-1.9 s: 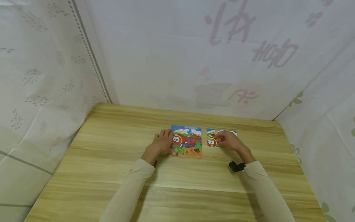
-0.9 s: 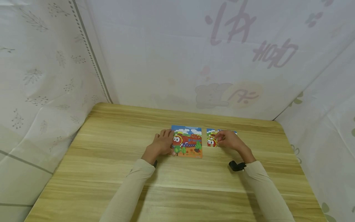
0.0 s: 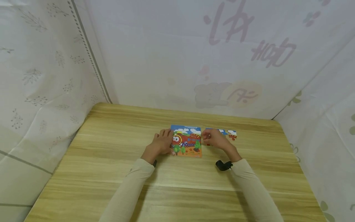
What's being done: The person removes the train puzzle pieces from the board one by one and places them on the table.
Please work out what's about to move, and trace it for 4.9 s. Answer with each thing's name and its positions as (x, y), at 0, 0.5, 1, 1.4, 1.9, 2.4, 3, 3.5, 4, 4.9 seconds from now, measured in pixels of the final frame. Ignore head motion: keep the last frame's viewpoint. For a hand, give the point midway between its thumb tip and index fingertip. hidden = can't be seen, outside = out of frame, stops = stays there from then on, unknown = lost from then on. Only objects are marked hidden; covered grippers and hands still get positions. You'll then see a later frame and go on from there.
red puzzle piece with blue train wheels: (186, 141) (186, 141) (186, 140) (187, 140) (186, 140) (186, 140) (189, 139) (198, 138) (208, 138) (220, 143)
right hand: (198, 139) (186, 141) (184, 140) (184, 140) (184, 140) (185, 138) (188, 137) (197, 137) (206, 137) (220, 142)

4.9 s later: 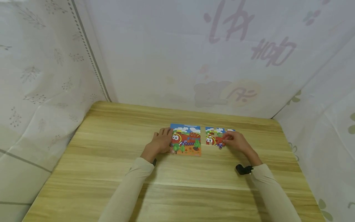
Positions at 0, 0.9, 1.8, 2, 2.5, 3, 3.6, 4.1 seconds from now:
right hand: (219, 140) (221, 141) (221, 141) (222, 140) (215, 138) (205, 137) (193, 140) (191, 142)

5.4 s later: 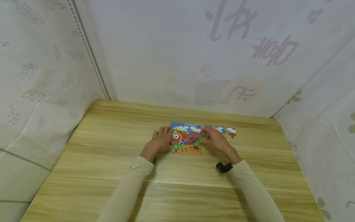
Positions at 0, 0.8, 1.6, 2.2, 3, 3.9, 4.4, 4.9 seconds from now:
puzzle piece with red carriage and green treetop: (199, 137) (214, 139) (231, 140) stops
right hand: (196, 139) (212, 140) (225, 142) (232, 143) (233, 143) (224, 140) (211, 140) (196, 141)

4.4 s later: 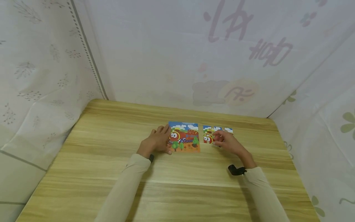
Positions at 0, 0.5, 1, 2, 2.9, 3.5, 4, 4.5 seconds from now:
right hand: (209, 140) (194, 141) (179, 143) (172, 144) (172, 144) (172, 144) (173, 140) (175, 139)

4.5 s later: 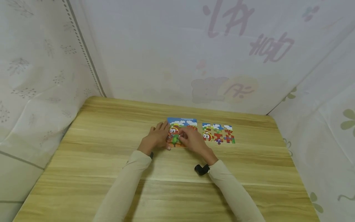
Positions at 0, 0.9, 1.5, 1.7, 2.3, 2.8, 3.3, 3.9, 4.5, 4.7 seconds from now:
orange corner puzzle piece with green tree: (175, 141) (189, 139) (200, 142) (204, 144) (208, 148) stops
right hand: (174, 137) (187, 136) (200, 141) (203, 143) (207, 146) (207, 147) (207, 147) (199, 141) (189, 138) (186, 138)

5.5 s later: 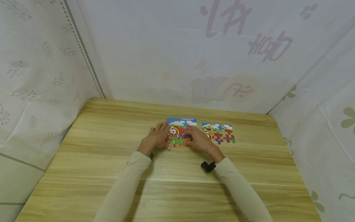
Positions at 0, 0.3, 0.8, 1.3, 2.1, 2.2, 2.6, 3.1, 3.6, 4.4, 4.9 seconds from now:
orange edge puzzle piece with small tree: (183, 142) (183, 142) (183, 142) (183, 142) (184, 142) (184, 142) (186, 141) (194, 142) (204, 145) (215, 148) (220, 149)
right hand: (179, 141) (179, 141) (180, 141) (181, 140) (182, 139) (182, 139) (184, 139) (193, 141) (203, 144) (215, 149) (220, 148)

